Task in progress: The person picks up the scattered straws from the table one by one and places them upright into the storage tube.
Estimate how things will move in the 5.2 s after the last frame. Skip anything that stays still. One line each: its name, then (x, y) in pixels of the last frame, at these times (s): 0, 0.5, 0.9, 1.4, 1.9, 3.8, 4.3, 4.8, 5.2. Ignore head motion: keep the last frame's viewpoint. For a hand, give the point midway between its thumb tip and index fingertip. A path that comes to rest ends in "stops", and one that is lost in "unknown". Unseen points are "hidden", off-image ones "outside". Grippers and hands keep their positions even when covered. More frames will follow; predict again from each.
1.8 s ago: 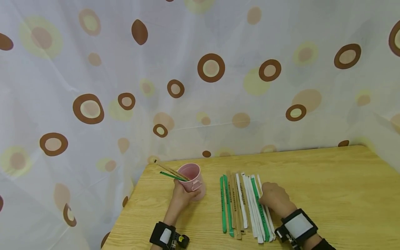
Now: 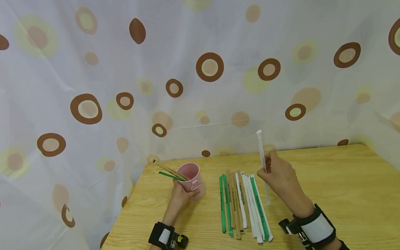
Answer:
white paper-wrapped straw: (264, 167) (264, 165) (263, 165) (260, 163) (257, 164) (182, 165) (176, 176) stops
right hand: (265, 164) (265, 162) (264, 162) (262, 163) (259, 163) (185, 167) (184, 177) (187, 174) (207, 167)

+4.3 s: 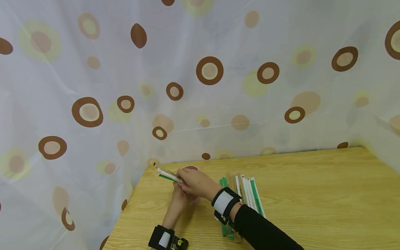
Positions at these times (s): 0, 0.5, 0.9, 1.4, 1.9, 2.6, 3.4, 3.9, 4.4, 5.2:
white paper-wrapped straw: (262, 209) (262, 209) (262, 209) (262, 209) (262, 209) (264, 210) (264, 210) (265, 208) (265, 202) (267, 170)
right hand: (184, 179) (187, 176) (207, 170) (249, 181) (262, 195) (263, 198) (264, 197) (264, 197) (263, 191) (268, 162)

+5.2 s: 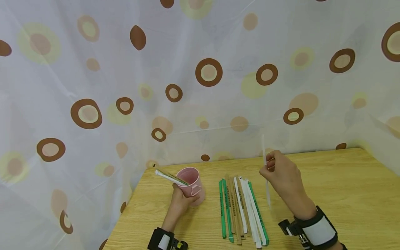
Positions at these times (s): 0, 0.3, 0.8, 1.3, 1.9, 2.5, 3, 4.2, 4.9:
white paper-wrapped straw: (266, 171) (266, 164) (266, 163) (264, 163) (259, 166) (220, 170) (191, 167) (176, 179) (174, 180)
right hand: (268, 163) (269, 159) (268, 159) (266, 159) (261, 162) (222, 170) (196, 164) (187, 179) (227, 174)

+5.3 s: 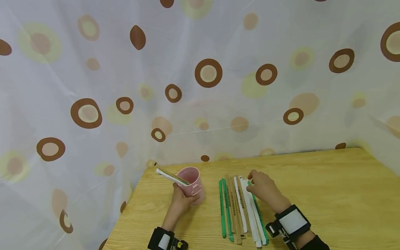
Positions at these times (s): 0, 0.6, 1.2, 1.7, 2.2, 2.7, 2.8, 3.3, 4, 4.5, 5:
green paper-wrapped straw: (259, 212) (260, 213) (263, 210) (265, 208) (264, 204) (262, 197) (262, 194) (259, 180) (259, 165) (265, 161) (262, 160)
right hand: (250, 181) (260, 200) (264, 198) (263, 200) (263, 199) (261, 192) (261, 190) (259, 174) (259, 164) stops

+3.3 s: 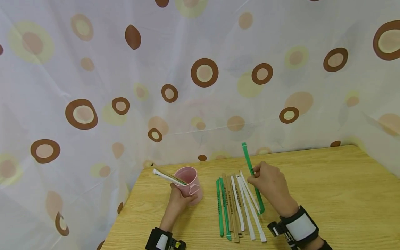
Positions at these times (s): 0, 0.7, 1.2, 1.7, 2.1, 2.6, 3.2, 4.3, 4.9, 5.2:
green paper-wrapped straw: (254, 178) (252, 163) (254, 159) (253, 159) (252, 160) (249, 162) (250, 161) (200, 160) (181, 178) (178, 180)
right hand: (255, 173) (255, 163) (258, 161) (257, 161) (255, 161) (253, 163) (254, 162) (205, 160) (187, 176) (184, 178)

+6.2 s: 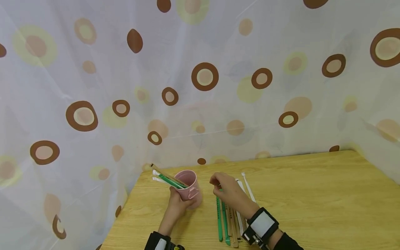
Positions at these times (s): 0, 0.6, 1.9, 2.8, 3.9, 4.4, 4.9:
white paper-wrapped straw: (253, 199) (253, 199) (257, 198) (254, 193) (255, 159) stops
right hand: (216, 182) (252, 188) (259, 198) (257, 193) (258, 166) stops

